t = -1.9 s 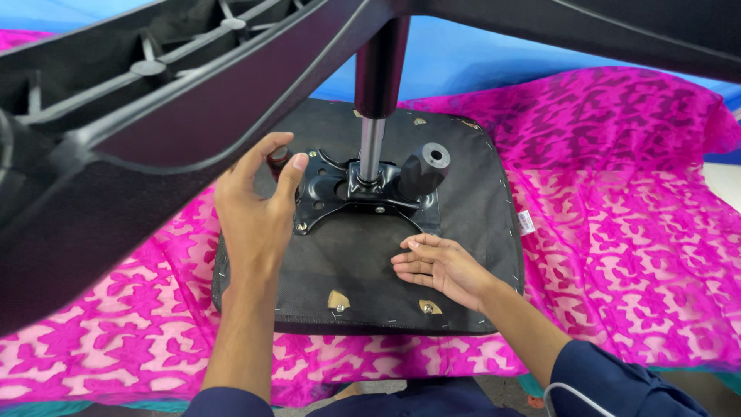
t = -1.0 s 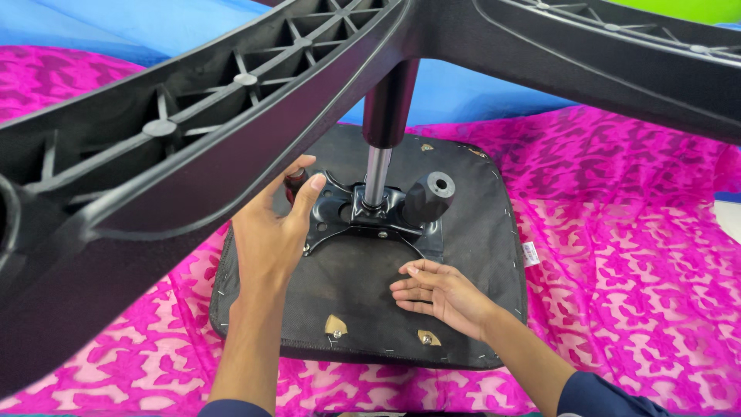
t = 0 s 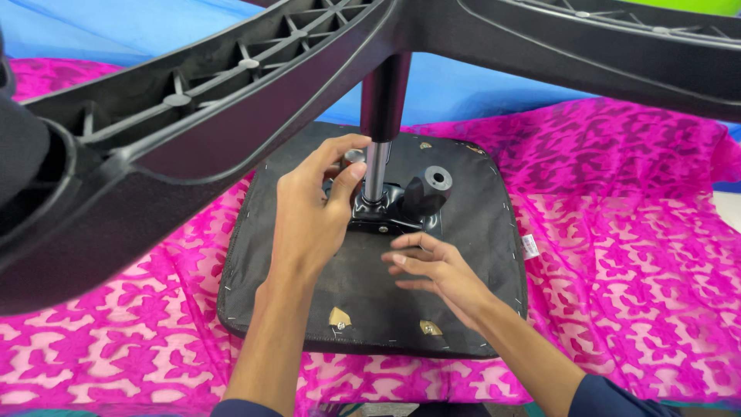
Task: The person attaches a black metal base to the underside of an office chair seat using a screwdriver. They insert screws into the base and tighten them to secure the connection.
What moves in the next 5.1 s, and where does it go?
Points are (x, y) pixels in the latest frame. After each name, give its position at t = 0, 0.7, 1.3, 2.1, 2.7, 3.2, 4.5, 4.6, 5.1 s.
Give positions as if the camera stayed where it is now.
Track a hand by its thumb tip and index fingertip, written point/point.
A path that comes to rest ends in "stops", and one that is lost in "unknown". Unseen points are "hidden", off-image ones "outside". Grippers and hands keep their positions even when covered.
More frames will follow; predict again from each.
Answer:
red and black screwdriver: (345, 169) (453, 235) (433, 251) (507, 275) (502, 282) (504, 281) (471, 271) (467, 270) (474, 273)
small silver screw: (428, 330) (428, 330) (428, 330) (428, 330) (442, 317) stops
left hand: (360, 165)/(365, 138) (358, 254)/(361, 245) (350, 303)/(350, 286) (434, 307)/(428, 297) (433, 315)/(433, 310) (436, 319)/(434, 312) (428, 321)/(433, 311) (429, 320)/(434, 309) (431, 312)/(436, 285)
right hand: (400, 256)/(393, 247) (442, 223)/(442, 210) (427, 253)/(431, 230) (499, 280)/(527, 233) (492, 291)/(519, 247) (491, 291)/(520, 248) (467, 268)/(465, 240) (467, 274)/(468, 245) (455, 266)/(470, 242)

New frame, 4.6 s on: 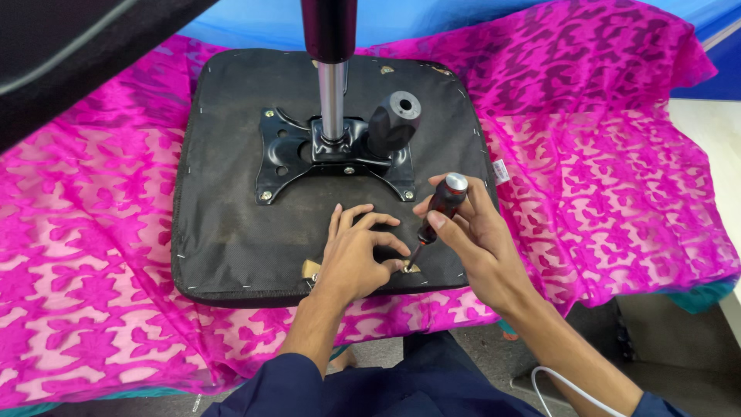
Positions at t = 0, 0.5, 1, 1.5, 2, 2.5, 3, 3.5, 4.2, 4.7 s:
red and black screwdriver: (437, 214) (444, 217) (455, 218) (459, 224) (467, 233) (471, 228) (468, 237) (463, 221) (472, 232) (463, 224)
small silver screw: (406, 269) (410, 270) (443, 267) (464, 270) (482, 279) (491, 279) (498, 281) (502, 277) (490, 283) (480, 285)
left hand: (401, 269)/(405, 257) (402, 261)/(406, 232) (405, 244)/(400, 215) (403, 243)/(399, 215) (401, 244)/(396, 216) (406, 241)/(396, 209) (406, 240)/(396, 210) (404, 240)/(394, 209) (404, 244)/(398, 213) (402, 249)/(396, 216)
right hand: (436, 219)/(436, 187) (423, 212)/(437, 185) (443, 215)/(460, 196) (449, 214)/(443, 202) (450, 228)/(476, 216) (461, 213)/(456, 198) (441, 235)/(470, 219) (456, 220)/(447, 194) (451, 212)/(467, 213) (444, 222)/(459, 197)

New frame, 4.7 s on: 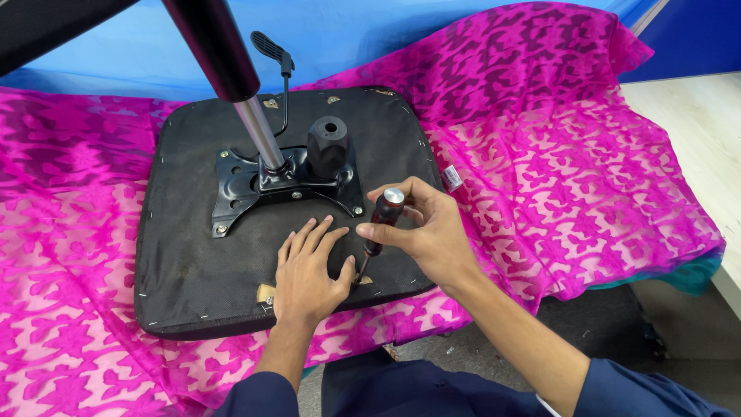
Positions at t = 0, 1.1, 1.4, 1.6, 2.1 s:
red and black screwdriver: (380, 227) (395, 243) (392, 233) (381, 224) (401, 233)
left hand: (351, 261)/(342, 230) (342, 252)/(341, 229) (339, 252)/(342, 234) (337, 255)/(342, 235) (351, 273)/(350, 245)
right hand: (360, 228)/(374, 202) (363, 227)/(394, 223) (366, 216)/(378, 213) (369, 227)/(364, 203) (375, 218)/(402, 217)

